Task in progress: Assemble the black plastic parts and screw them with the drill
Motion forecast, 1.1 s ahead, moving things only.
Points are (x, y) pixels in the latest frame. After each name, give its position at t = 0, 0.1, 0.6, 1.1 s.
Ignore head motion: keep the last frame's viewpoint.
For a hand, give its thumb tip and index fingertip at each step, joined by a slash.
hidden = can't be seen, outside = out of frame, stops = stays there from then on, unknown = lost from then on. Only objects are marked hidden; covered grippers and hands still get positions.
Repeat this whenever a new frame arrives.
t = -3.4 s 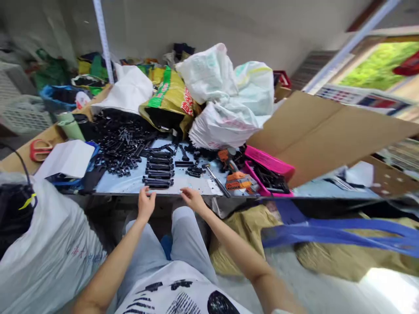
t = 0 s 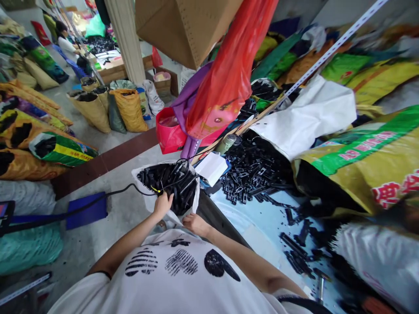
left hand: (174, 195)/(169, 196) (176, 201)/(171, 201) (184, 214)/(180, 215) (158, 222)/(155, 225)
right hand: (182, 227)/(185, 228) (181, 227)/(184, 227) (183, 226)/(186, 226) (178, 213)/(180, 211)

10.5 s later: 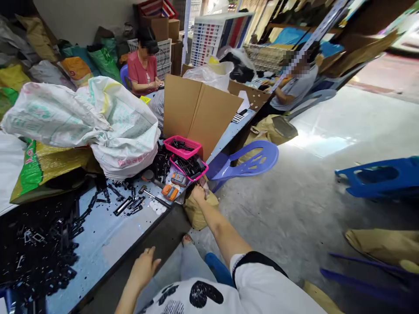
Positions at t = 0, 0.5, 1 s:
left hand: (161, 258)/(159, 247) (172, 269)/(166, 260) (181, 256)/(179, 249)

